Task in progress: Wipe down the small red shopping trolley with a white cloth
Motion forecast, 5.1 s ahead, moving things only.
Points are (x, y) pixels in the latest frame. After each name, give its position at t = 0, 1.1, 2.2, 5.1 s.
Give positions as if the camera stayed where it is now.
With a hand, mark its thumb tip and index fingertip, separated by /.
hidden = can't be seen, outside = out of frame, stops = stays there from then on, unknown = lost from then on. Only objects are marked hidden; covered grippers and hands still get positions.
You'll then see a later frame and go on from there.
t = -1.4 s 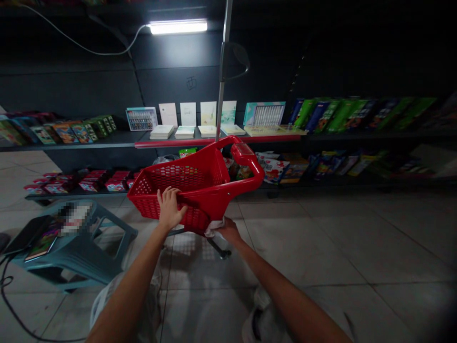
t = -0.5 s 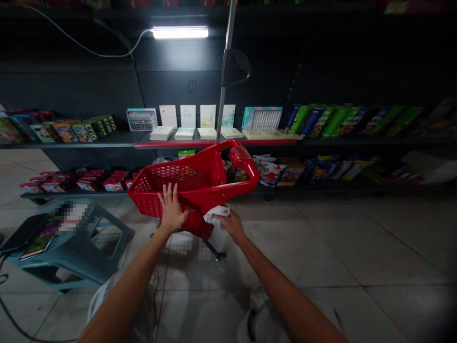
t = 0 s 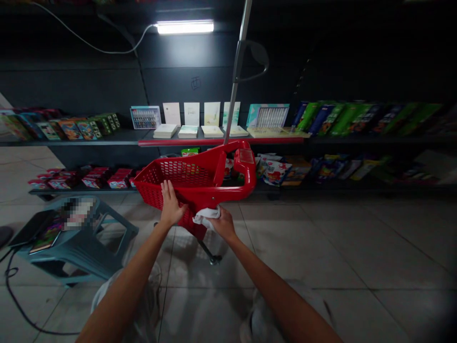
white cloth: (206, 216) (210, 216) (229, 215) (227, 177)
left hand: (186, 204)/(171, 181) (198, 218)/(182, 194) (207, 217)/(189, 194) (164, 201)/(144, 175)
right hand: (205, 217)/(209, 210) (207, 219)/(206, 213) (239, 206)/(239, 198) (234, 175)/(231, 167)

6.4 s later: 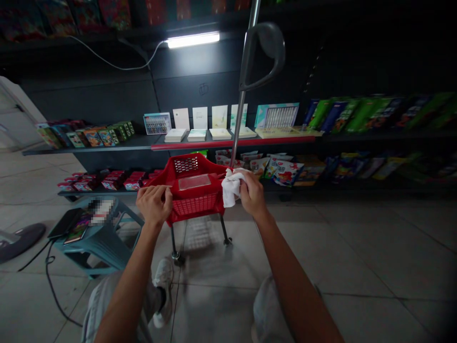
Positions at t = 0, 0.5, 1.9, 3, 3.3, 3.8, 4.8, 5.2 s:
white cloth: (231, 187) (230, 192) (208, 204) (221, 133) (165, 140) (170, 189) (246, 186) (250, 184)
left hand: (168, 189)/(171, 191) (157, 186)/(158, 175) (176, 191)/(185, 184) (171, 197)/(174, 207) (160, 195)/(166, 205) (159, 197)/(161, 195) (158, 195)/(132, 185) (157, 186)/(157, 186)
right hand: (241, 181)/(232, 175) (239, 183)/(229, 180) (220, 192)/(211, 193) (233, 125)/(211, 123) (161, 136)/(164, 127) (172, 195)/(171, 186) (249, 189)/(253, 185) (254, 188)/(257, 176)

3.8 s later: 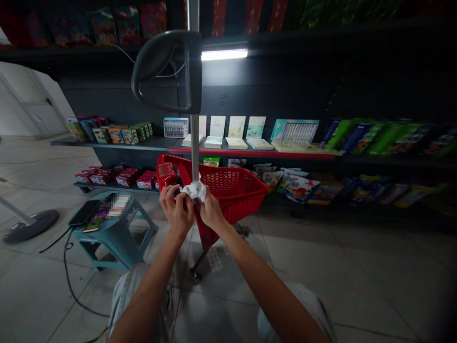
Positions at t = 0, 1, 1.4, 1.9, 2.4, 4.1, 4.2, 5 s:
small red shopping trolley: (213, 193) (216, 197) (213, 196) (216, 196) (220, 194) stops
white cloth: (194, 191) (265, 197) (269, 195) (221, 193) (201, 203) (213, 222) (208, 221) (202, 225)
left hand: (185, 198)/(187, 196) (182, 196)/(159, 183) (181, 187)/(179, 186) (182, 188)/(183, 190) (188, 194)/(189, 196) (204, 202)/(198, 198) (205, 202)/(198, 197) (202, 203)/(199, 201)
right hand: (197, 197)/(195, 188) (268, 200)/(271, 196) (273, 200)/(276, 188) (223, 204)/(218, 192) (195, 219)/(189, 212) (213, 220)/(215, 217) (206, 223)/(208, 218) (204, 236)/(198, 231)

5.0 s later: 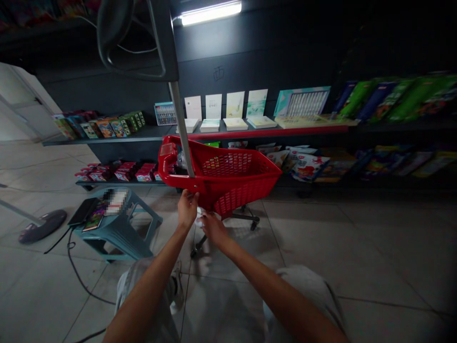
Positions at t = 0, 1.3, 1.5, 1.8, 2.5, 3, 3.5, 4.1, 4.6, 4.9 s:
small red shopping trolley: (220, 181) (217, 181) (217, 182) (215, 184) (214, 184) (214, 183) (215, 182) (210, 183) (205, 183) (206, 182)
white cloth: (201, 215) hidden hidden hidden (210, 209) (222, 179) (193, 179) (221, 185) (231, 187) (222, 193)
left hand: (198, 193)/(195, 191) (195, 197)/(193, 193) (196, 197)/(193, 194) (191, 196)/(189, 193) (190, 195)/(187, 192) (189, 197)/(181, 190) (194, 197)/(187, 190) (181, 192)/(175, 187) (181, 194)/(172, 188) (195, 200)/(188, 194)

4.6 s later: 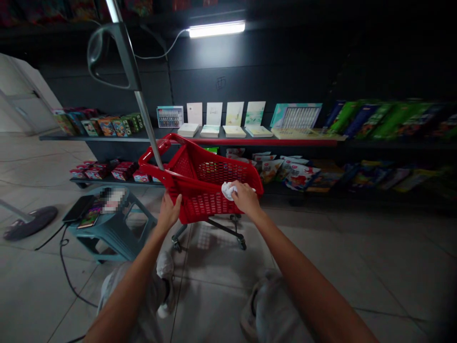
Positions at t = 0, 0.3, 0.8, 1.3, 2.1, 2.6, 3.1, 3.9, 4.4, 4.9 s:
small red shopping trolley: (204, 186) (205, 185) (193, 192) (193, 191) (192, 189) (190, 190) (188, 192) (193, 187) (190, 189) (193, 189)
white cloth: (228, 191) (219, 196) (196, 215) (186, 221) (199, 234) (212, 227) (213, 222) (197, 229) (215, 216) (233, 210)
left hand: (180, 195)/(172, 188) (194, 201)/(186, 195) (185, 198)/(176, 196) unknown
right hand: (234, 192)/(232, 187) (224, 197)/(223, 193) (203, 215)/(198, 209) (190, 222)/(185, 215) (205, 233)/(196, 229) (218, 227)/(211, 226) (217, 219)/(211, 216) (186, 216)/(187, 221) (211, 201)/(216, 205) (240, 209)/(242, 207)

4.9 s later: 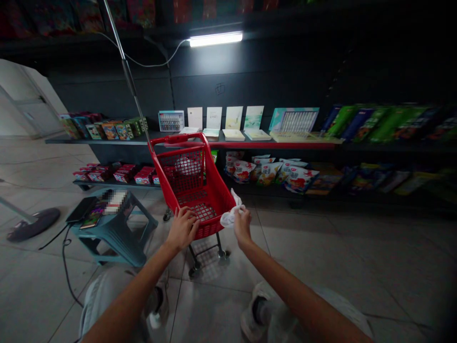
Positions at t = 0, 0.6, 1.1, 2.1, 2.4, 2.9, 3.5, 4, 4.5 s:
small red shopping trolley: (193, 191) (197, 189) (200, 190) (196, 188) (194, 189) (196, 192) (200, 197) (202, 203) (205, 210)
white cloth: (231, 212) (200, 246) (202, 247) (234, 200) (233, 192) (228, 199) (227, 194) (227, 200) (224, 201)
left hand: (199, 222)/(200, 225) (204, 219)/(205, 223) (205, 221)/(204, 225) (209, 218)/(211, 214) (217, 217)/(212, 223) (207, 223)/(199, 230) (201, 228)/(197, 236) (181, 195)/(177, 180) (181, 193)/(177, 179)
right hand: (238, 210)/(240, 209) (201, 235)/(201, 230) (208, 231)/(208, 229) (227, 206)/(231, 194) (226, 207)/(226, 193) (229, 206)/(226, 191) (227, 200)/(225, 188) (229, 207)/(224, 197) (221, 207)/(217, 199)

